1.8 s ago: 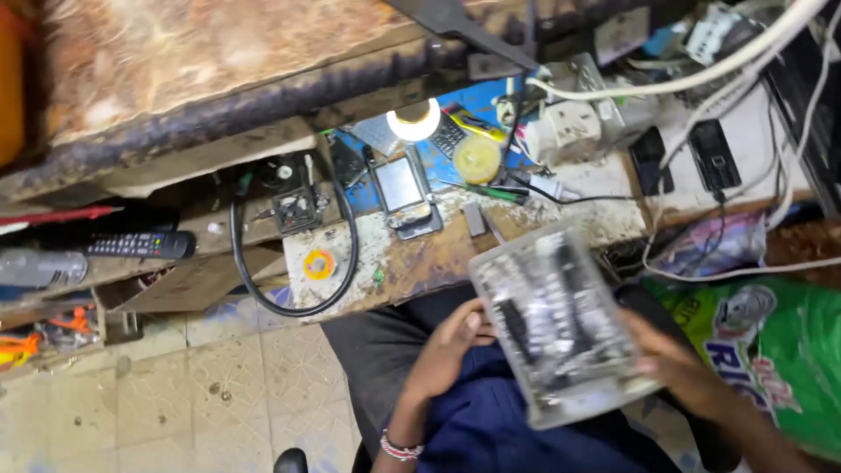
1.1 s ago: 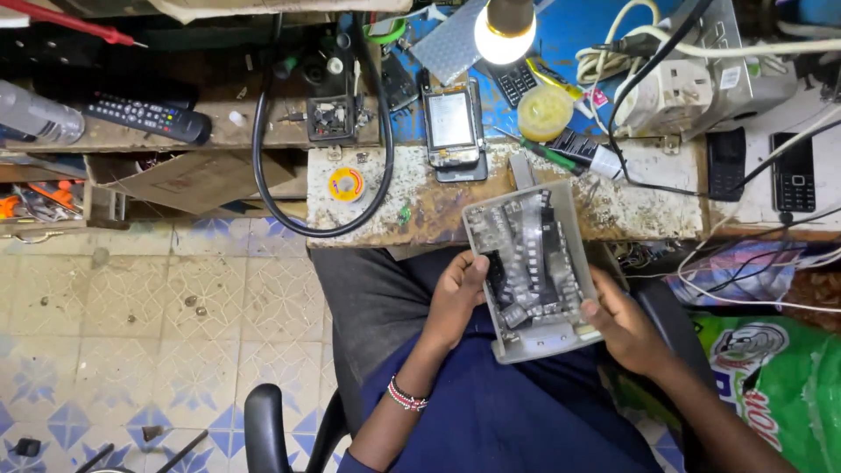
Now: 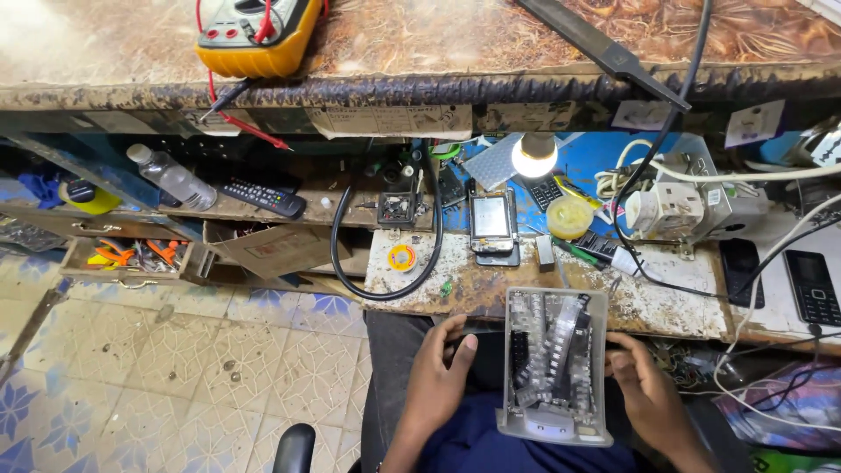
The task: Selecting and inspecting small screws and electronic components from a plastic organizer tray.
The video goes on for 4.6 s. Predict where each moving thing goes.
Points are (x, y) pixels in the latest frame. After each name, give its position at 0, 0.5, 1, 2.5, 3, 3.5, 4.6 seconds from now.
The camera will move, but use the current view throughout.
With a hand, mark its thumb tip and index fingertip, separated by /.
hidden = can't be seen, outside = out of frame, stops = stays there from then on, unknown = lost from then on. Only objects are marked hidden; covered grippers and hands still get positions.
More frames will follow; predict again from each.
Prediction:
left hand: (471, 337)/(466, 317) (511, 371)/(494, 330) (427, 353)/(441, 298) (487, 365)/(510, 335) (495, 357)/(494, 339) (509, 366)/(513, 350) (504, 359)/(510, 360)
right hand: (619, 358)/(609, 338) (612, 342)/(612, 313) (611, 345)/(619, 311) (595, 346)/(613, 310) (588, 345)/(606, 315) (601, 356)/(607, 333) (595, 328)/(596, 291)

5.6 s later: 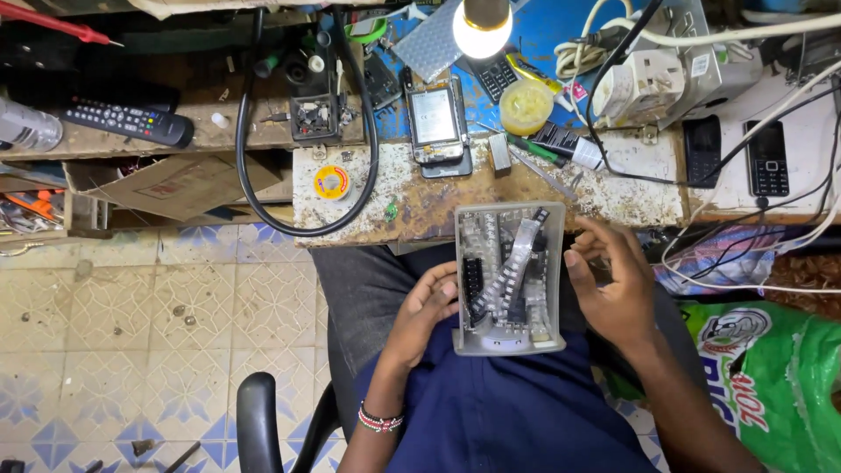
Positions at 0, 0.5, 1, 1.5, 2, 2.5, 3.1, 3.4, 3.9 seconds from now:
left hand: (455, 285)/(462, 267) (436, 281)/(448, 268) (434, 281)/(447, 268) (433, 279)/(447, 269) (430, 281)/(440, 268) (429, 284)/(440, 271) (444, 287)/(453, 276) stops
right hand: (574, 253)/(583, 216) (506, 266)/(503, 245) (501, 268)/(503, 240) (517, 311)/(515, 284) (528, 294)/(526, 279) (542, 285)/(528, 276) (523, 276)/(541, 224) (517, 272)/(545, 220) (520, 271)/(544, 228)

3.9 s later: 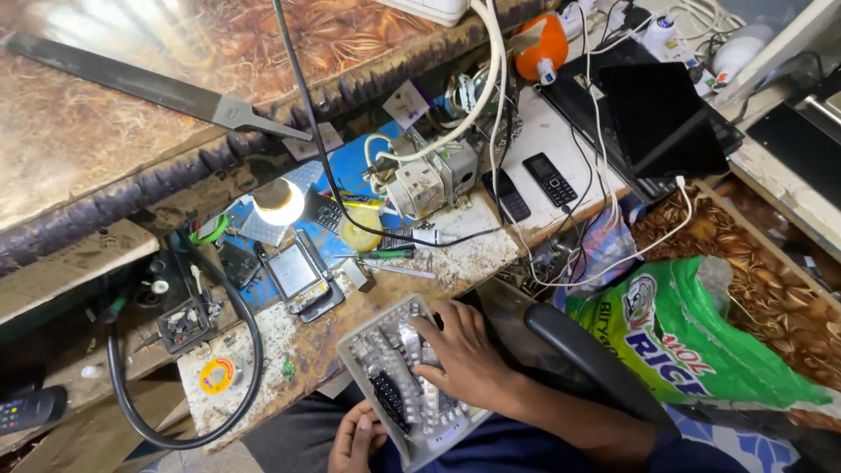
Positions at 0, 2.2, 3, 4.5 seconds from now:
right hand: (417, 368)/(413, 323) (387, 405)/(385, 400) (392, 397)/(393, 392) (424, 334)/(418, 316)

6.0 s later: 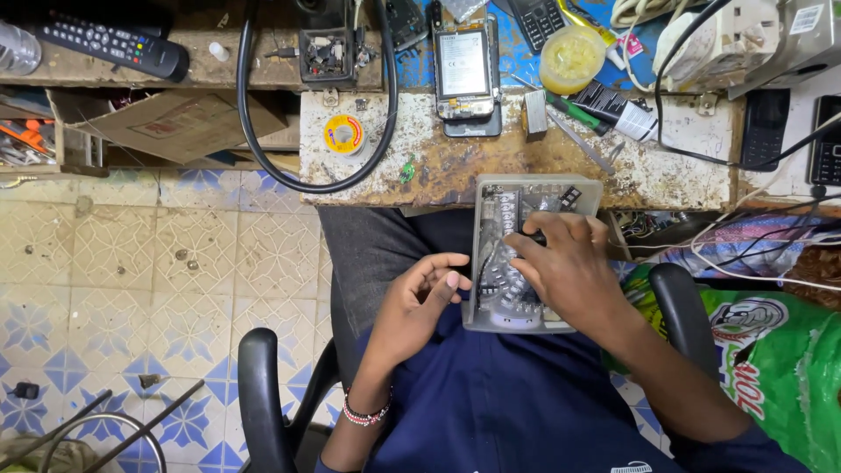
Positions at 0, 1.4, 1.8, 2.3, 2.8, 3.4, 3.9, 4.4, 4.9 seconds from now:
small clear component packet: hidden (501, 254) (513, 274) (498, 277) (499, 275) (500, 276) (500, 270) (494, 277) (495, 275)
left hand: (455, 275)/(466, 261) (474, 277)/(482, 263) (512, 285)/(516, 281) (499, 279)/(498, 266) (500, 283)/(502, 277) (502, 282)/(503, 281) (501, 280)/(498, 281) (494, 274)/(496, 282) (495, 279)/(498, 266)
right hand: (513, 260)/(513, 239) (524, 265)/(518, 252) (527, 267)/(518, 250) (504, 287)/(504, 274) (503, 288)/(503, 274) (503, 289)/(501, 275) (503, 287)/(501, 277) (495, 295)/(492, 280) (497, 295)/(496, 290)

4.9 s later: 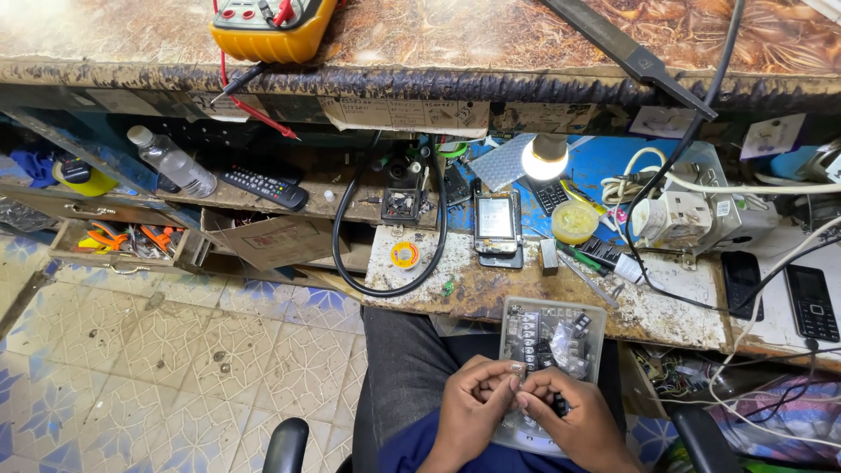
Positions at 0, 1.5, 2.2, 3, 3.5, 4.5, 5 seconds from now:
left hand: (517, 378)/(520, 368) (525, 393)/(531, 384) (515, 386)/(527, 376) (518, 388)/(528, 379) (518, 388)/(527, 378) (526, 390)/(528, 385) (521, 390)/(529, 375)
right hand: (519, 396)/(519, 394) (530, 388)/(526, 371) (540, 377)/(535, 369) (538, 375)/(536, 366) (539, 374)/(536, 367) (532, 380)/(532, 370) (532, 378)/(532, 371)

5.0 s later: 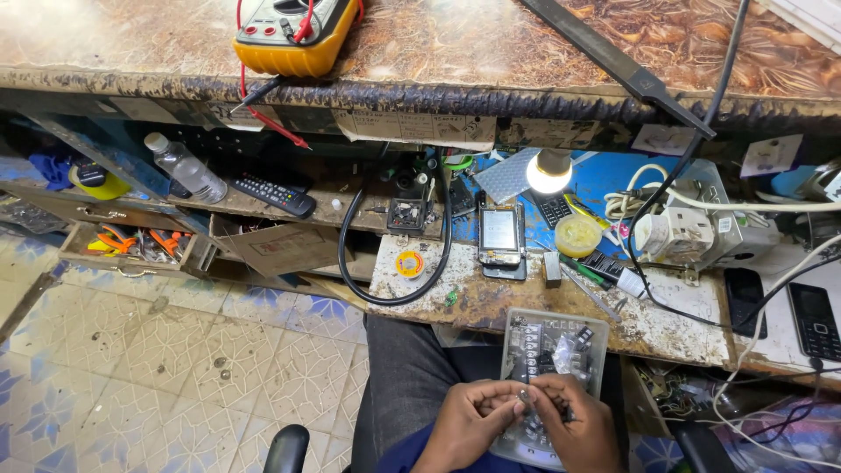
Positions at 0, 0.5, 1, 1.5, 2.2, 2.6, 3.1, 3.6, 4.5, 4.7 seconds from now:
small clear component packet: (526, 397) (545, 390) (546, 386) (544, 388) (521, 398) (584, 379) (560, 365) hidden hidden hidden
left hand: (524, 403)/(532, 388) (475, 373)/(499, 359) (413, 356)/(440, 333) (487, 371)/(501, 367) (509, 386)/(514, 377) (473, 366)/(485, 363) (494, 382)/(500, 373) (489, 380)/(500, 375) (545, 399)/(543, 380) (545, 400)/(544, 386)
right hand: (534, 393)/(534, 385) (553, 387)/(549, 381) (555, 383)/(548, 379) (553, 383)/(547, 381) (528, 398)/(523, 402) (585, 380)/(584, 382) (570, 377)/(567, 363) (528, 364)/(537, 339) (563, 374)/(561, 350) (570, 369)/(576, 343)

